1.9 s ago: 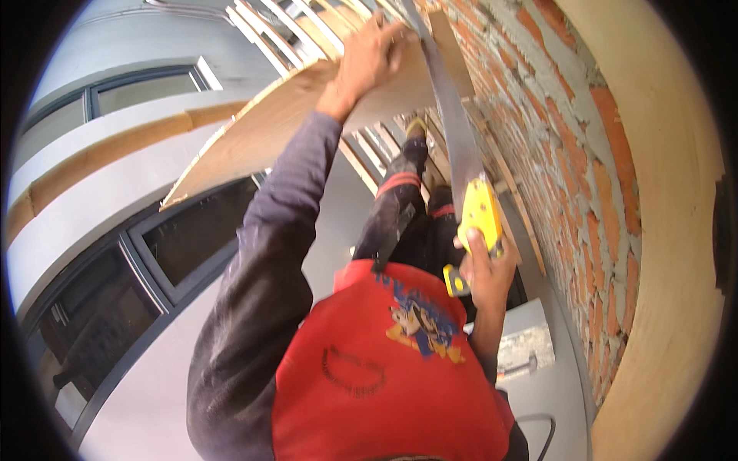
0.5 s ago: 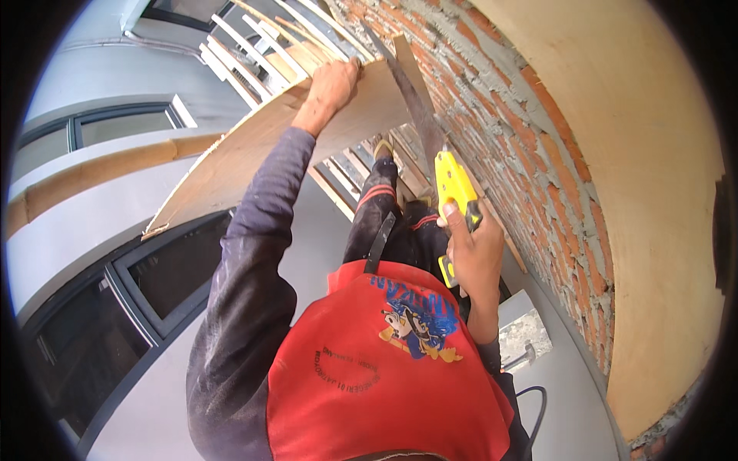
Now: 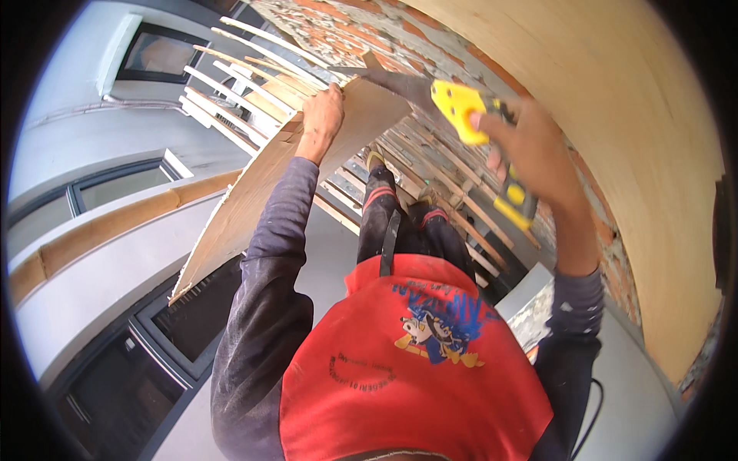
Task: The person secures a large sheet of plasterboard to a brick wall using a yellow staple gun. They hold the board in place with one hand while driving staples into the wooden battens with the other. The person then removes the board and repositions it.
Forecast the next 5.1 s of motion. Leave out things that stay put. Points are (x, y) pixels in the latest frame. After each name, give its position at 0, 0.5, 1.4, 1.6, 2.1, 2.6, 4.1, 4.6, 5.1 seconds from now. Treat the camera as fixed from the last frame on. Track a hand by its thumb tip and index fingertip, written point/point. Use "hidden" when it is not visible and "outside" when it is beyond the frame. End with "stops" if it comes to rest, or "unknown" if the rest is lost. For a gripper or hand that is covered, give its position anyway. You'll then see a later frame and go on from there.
large plywood sheet: (277, 167) (271, 167) (272, 175) (268, 175) (279, 166) (338, 172) (327, 172) (349, 182) (328, 194)
hand saw with yellow handle: (432, 98) (426, 146) (421, 157) (425, 154) (501, 237) (531, 365) (526, 332) (538, 326) (538, 326)
left hand: (341, 96)/(330, 95) (337, 100)/(326, 100) (329, 108)/(322, 106) (327, 105)/(319, 104) (350, 96)/(338, 93) (340, 90)/(321, 91) (342, 101)/(328, 99) (383, 155)/(370, 148) (409, 191)/(407, 169)
right hand: (481, 117)/(483, 109) (458, 198)/(469, 183) (466, 218)/(471, 197) (471, 212)/(473, 190) (525, 287)/(541, 277) (515, 397)/(520, 398) (494, 341)/(500, 343) (403, 156)/(401, 174) (420, 157)/(426, 178)

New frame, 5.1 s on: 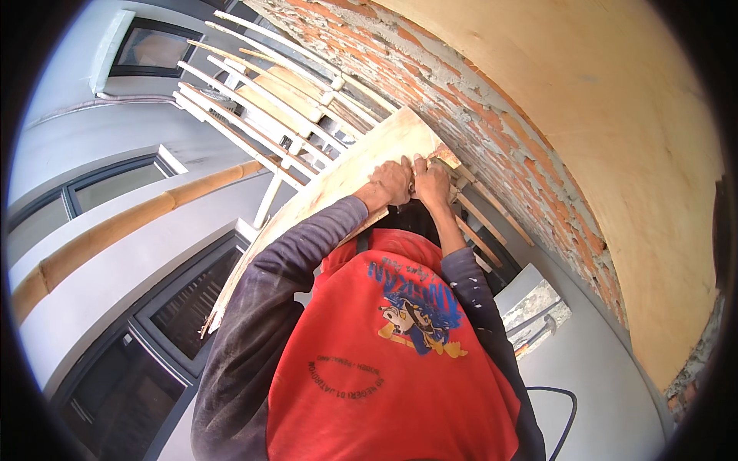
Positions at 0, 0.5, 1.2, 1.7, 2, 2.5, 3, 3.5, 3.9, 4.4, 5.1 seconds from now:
large plywood sheet: (329, 190) (325, 190) (320, 187) (316, 189) (319, 186) (321, 181) (327, 180) (318, 178) (319, 177) (317, 174) (329, 181)
left hand: (406, 187)/(405, 167) (398, 190)/(402, 168) (402, 187)/(398, 167) (400, 180)/(394, 163) (390, 175)/(393, 161) (385, 162)/(387, 154) (388, 168)/(387, 163) (383, 163)/(386, 155) (385, 167)/(385, 155) (381, 164)/(380, 153) (372, 150)/(374, 139)
right hand: (418, 155)/(423, 175) (418, 157)/(411, 175) (427, 149)/(417, 171) (427, 149)/(410, 167) (426, 147)/(408, 161) (421, 159)/(420, 170) (401, 145)/(405, 166) (401, 143)/(397, 163) (406, 141)/(397, 155) (389, 142)/(391, 156) (392, 121)/(402, 142)

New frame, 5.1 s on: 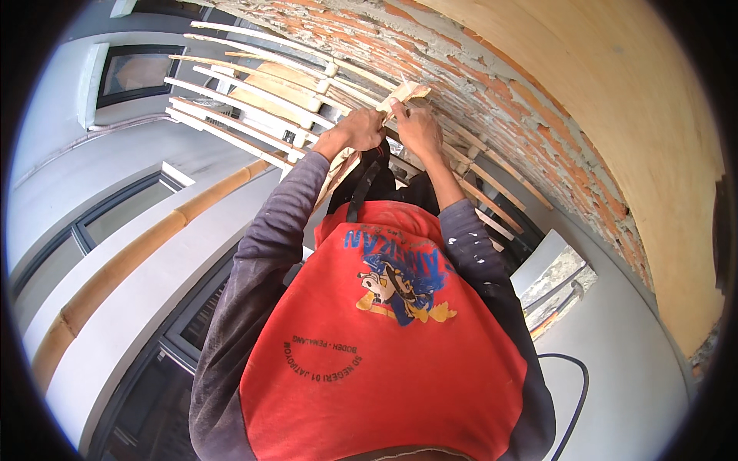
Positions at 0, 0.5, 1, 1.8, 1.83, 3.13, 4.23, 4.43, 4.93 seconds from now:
large plywood sheet: (337, 173) (344, 174) (338, 167) (324, 144) (325, 143) (274, 226) (281, 215) (280, 219) (281, 239)
left hand: (376, 134)/(377, 123) (381, 137)/(381, 129) (374, 133)/(372, 128) (345, 100)/(343, 93) (343, 100)/(341, 92) (330, 75)/(320, 70) (254, 259)/(248, 262) (256, 262)/(250, 265) (251, 277)/(243, 279)
right hand: (392, 102)/(407, 122) (403, 104)/(398, 124) (398, 92)/(399, 119) (402, 120)/(406, 110) (410, 128)/(412, 120) (395, 67)/(389, 45) (401, 80)/(403, 77) (401, 77)/(403, 67) (447, 102)/(446, 89)

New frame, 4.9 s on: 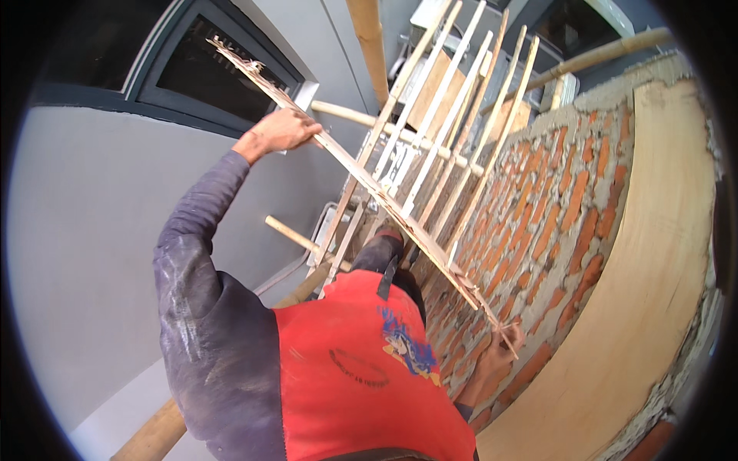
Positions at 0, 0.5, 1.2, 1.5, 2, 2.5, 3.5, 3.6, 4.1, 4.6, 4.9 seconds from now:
large plywood sheet: (375, 192) (367, 243) (354, 288) (351, 282) (376, 268) (389, 234) (384, 197) (383, 191) (426, 223) (471, 255) (478, 270)
left hand: (311, 140)/(308, 130) (254, 141)/(259, 131) (244, 127)/(249, 117) (256, 118)/(260, 108) (308, 92)/(314, 87) (309, 50)/(311, 41) (319, 14)/(321, 44) (316, 18)/(321, 48) outside outside outside
right hand: (498, 325)/(508, 325) (473, 361)/(484, 369) (435, 412)/(446, 426) (424, 412)/(433, 427) (429, 418)/(437, 434) (445, 402)/(464, 420) (493, 363)/(538, 376) (483, 366)/(537, 366) (498, 377)/(526, 378) (508, 425)/(547, 428) (510, 444)/(555, 451)

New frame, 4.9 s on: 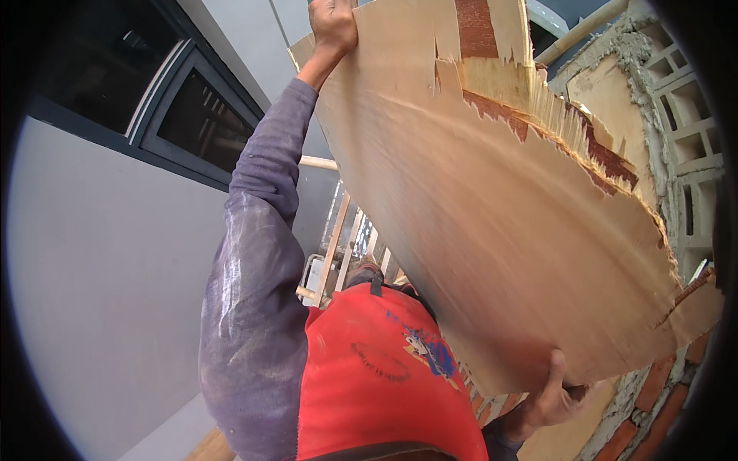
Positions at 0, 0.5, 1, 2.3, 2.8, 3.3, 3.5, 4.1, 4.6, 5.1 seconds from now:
large plywood sheet: (484, 202) (499, 196) (505, 175) (411, 187) (407, 179) (424, 171) (419, 173) (444, 193) (416, 170) (405, 138)
left hand: outside/(349, 11) (357, 3)/(358, 37) (331, 0)/(340, 27) (483, 172)/(427, 89) (488, 112)/(424, 45) (511, 98)/(463, 38) (512, 98)/(464, 37) (284, 286)/(267, 283) (284, 319)/(278, 315) (259, 299)/(244, 298)
right hand: (552, 354)/(590, 347) (583, 367)/(618, 347) (576, 305)/(611, 277) outside (509, 215)/(516, 142) (534, 192)/(541, 158) (526, 196)/(534, 165) (534, 193)/(548, 158) (544, 198)/(560, 168) (556, 216)/(574, 197)

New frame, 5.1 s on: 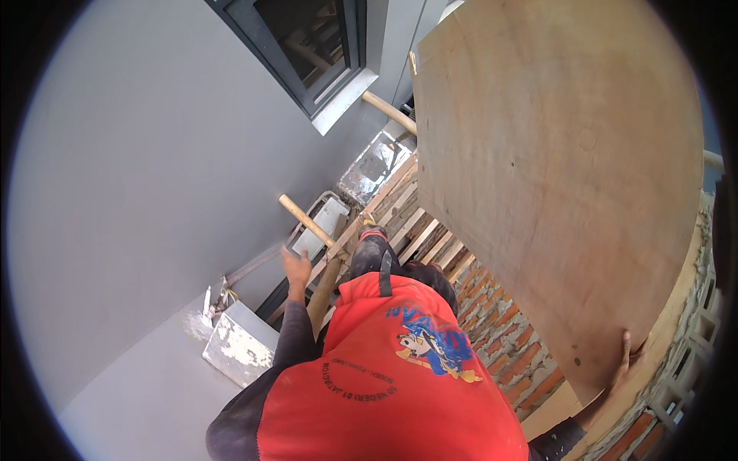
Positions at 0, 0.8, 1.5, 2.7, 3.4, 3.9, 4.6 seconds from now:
large plywood sheet: (559, 184) (551, 162) (544, 180) (561, 132) (614, 109) (604, 121) (643, 175)
left hand: (305, 248)/(283, 240) (193, 4)/(131, 36) (168, 26)/(121, 55) unknown
right hand: (631, 334)/(641, 323) (622, 349)/(629, 345) (612, 371)/(613, 374) (580, 398)/(585, 401) (624, 337)/(627, 348) (441, 192)/(431, 192) (424, 181)/(433, 169)

